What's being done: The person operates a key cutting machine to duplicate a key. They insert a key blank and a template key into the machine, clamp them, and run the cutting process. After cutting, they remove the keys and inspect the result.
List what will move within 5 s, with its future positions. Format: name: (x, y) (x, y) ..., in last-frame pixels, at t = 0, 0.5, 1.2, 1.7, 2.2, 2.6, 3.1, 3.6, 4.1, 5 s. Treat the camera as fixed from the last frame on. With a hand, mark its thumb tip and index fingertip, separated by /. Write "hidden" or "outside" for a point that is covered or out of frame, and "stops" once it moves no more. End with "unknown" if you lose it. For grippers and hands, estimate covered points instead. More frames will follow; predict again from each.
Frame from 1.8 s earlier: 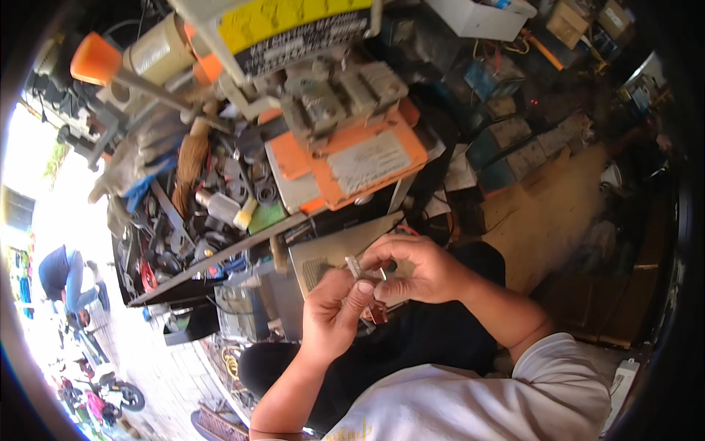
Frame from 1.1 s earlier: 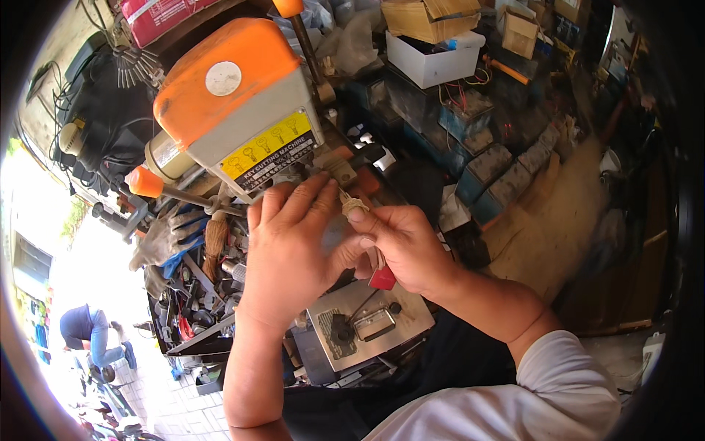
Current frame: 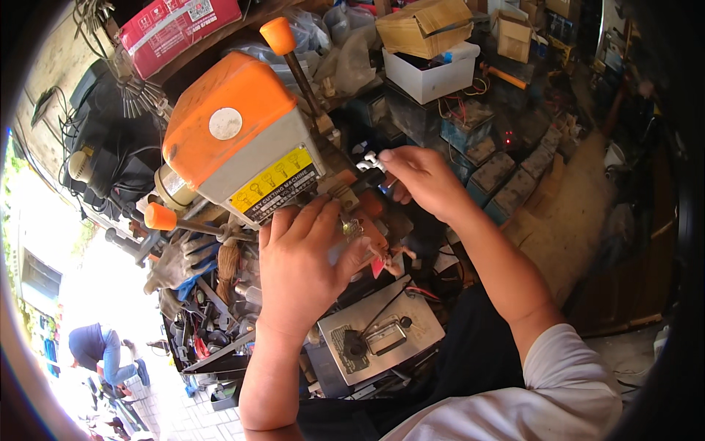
brass key with ribbon and red tag: (367, 245) (362, 246) (372, 248) (368, 255) (365, 249) (364, 247) (370, 248) (359, 290) stops
key with black plastic head: (405, 322) (405, 322) (405, 322) (405, 322) (405, 322) (405, 322) (405, 322) (406, 320) (405, 331) (309, 266)
left hand: (362, 240)/(335, 207) (360, 241)/(336, 205) (369, 251)/(337, 211) (371, 247)/(337, 203) (364, 241)/(334, 202) (362, 242)/(334, 206) (362, 241)/(341, 202) (290, 328)/(289, 325) (268, 275)/(253, 256) (259, 229)/(287, 229)
right hand: (382, 159)/(380, 170) (376, 190)/(366, 179) (376, 234)/(360, 227) (369, 239)/(360, 227) (372, 185)/(360, 173) (356, 157)/(367, 184) (357, 159)/(381, 180) (416, 325)/(410, 313) (413, 332)/(409, 321) (332, 267)/(326, 254)

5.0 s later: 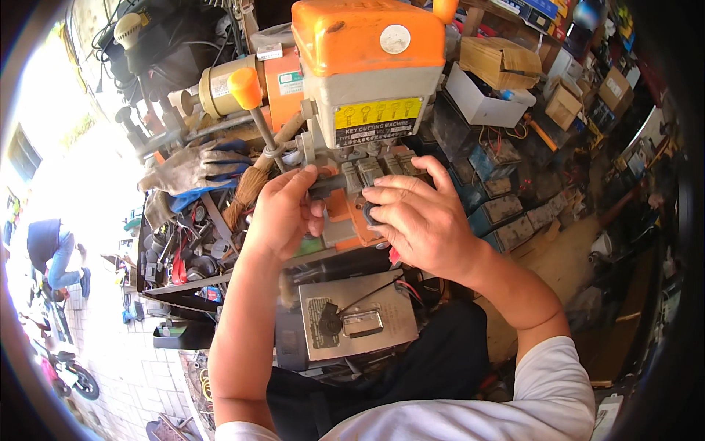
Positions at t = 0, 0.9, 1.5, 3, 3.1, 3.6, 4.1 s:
left hand: (307, 163)/(332, 175) (298, 153)/(330, 185) (326, 198)/(324, 176) (314, 199)/(314, 174) (312, 198)/(312, 174) (305, 68)/(302, 51) (286, 48)/(316, 44)
right hand: (374, 225)/(379, 209) (369, 243)/(368, 181) (372, 241)/(364, 175) (426, 177)/(430, 160) (426, 176)/(424, 149) (409, 42)/outside (366, 29)/outside

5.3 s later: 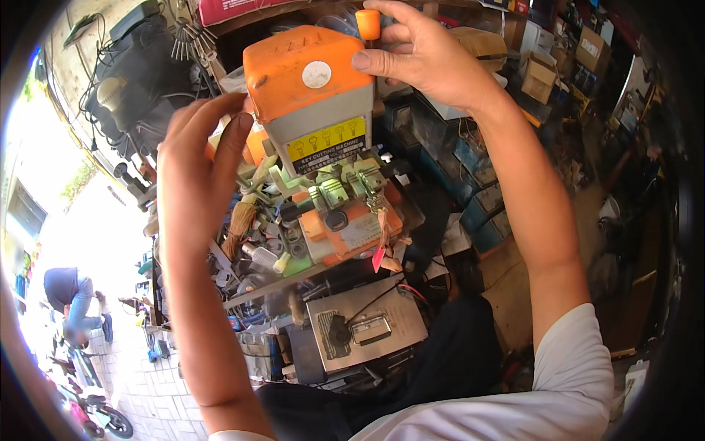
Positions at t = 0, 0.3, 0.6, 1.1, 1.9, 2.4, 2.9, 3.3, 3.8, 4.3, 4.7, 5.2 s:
steel carriage lever with orange knob: (253, 138) (193, 139) (186, 120) (188, 123) (187, 125) (187, 126) (189, 124) (190, 123) (186, 128) stops
dark feed lever with orange knob: (368, 24) (368, 22) hidden hidden hidden hidden (436, 35) (440, 30) (438, 24) (422, 24) stops
left hand: (240, 119)/(238, 98) (248, 110)/(234, 103) (245, 88)/(238, 60) (226, 86)/(226, 61) (248, 82)/(224, 60) (249, 81)/(226, 65) (250, 79)/(232, 62) (252, 76)/(233, 63) (251, 80)/(234, 70) (264, 62)/(243, 58) (235, 90)/(236, 64) (234, 90)/(236, 63)
right hand: (345, 66)/(361, 13) (359, 54)/(361, 14) (348, 46)/(349, 22) (347, 37)/(367, 33) (349, 32)/(379, 33) (354, 36)/(386, 40) (361, 38)/(390, 45) (361, 37)/(393, 45) (365, 39)/(391, 40) (357, 32)/(362, 21) (366, 40)/(373, 25) (369, 39)/(382, 28)

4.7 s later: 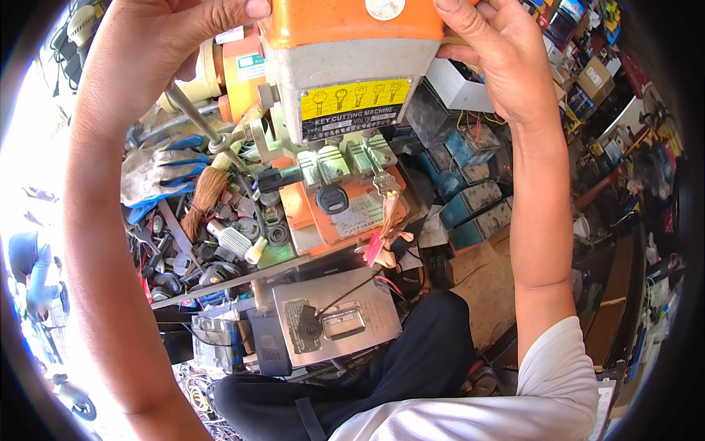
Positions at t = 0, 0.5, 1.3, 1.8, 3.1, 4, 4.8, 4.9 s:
dark feed lever with orange knob: (474, 3) (473, 4) (482, 6) (478, 8) (487, 12) stops
left hand: (233, 12)/outside (231, 12)/outside (263, 10)/outside (269, 9)/outside (232, 10)/outside stops
right hand: outside outside outside outside outside/(457, 4) stops

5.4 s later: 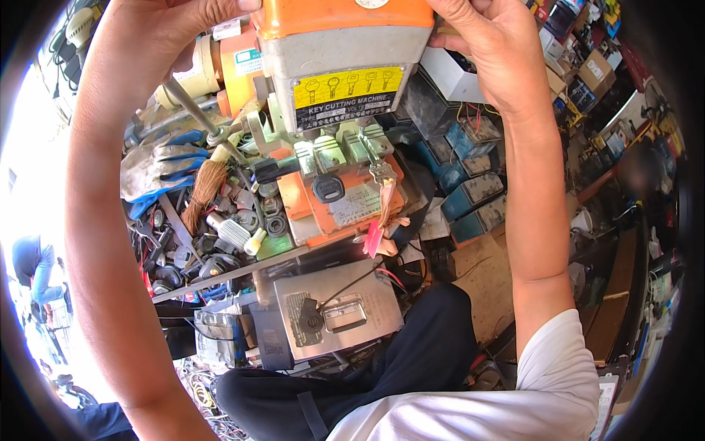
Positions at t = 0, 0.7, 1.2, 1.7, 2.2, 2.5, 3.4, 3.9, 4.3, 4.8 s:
left hand: (254, 4)/outside (233, 8)/outside (268, 5)/outside (272, 2)/outside (265, 3)/outside (266, 6)/outside (263, 6)/outside (263, 4)/outside (261, 4)/outside (269, 0)/outside

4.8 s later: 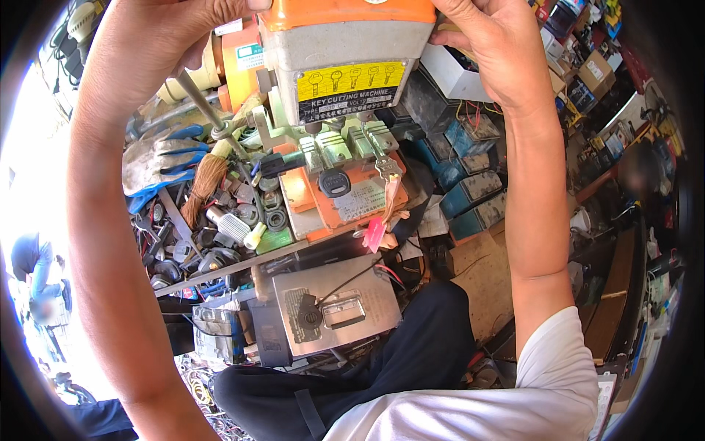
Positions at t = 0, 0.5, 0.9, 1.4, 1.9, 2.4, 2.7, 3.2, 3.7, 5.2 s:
dark feed lever with orange knob: hidden hidden hidden (476, 3) (482, 3) (486, 5) (487, 7) (490, 9) (489, 8) (483, 6)
left hand: outside outside outside outside outside (272, 0)/outside outside outside (287, 6)/outside outside
right hand: outside outside outside outside outside outside outside/(452, 1) outside/(454, 2) outside/(452, 1) outside

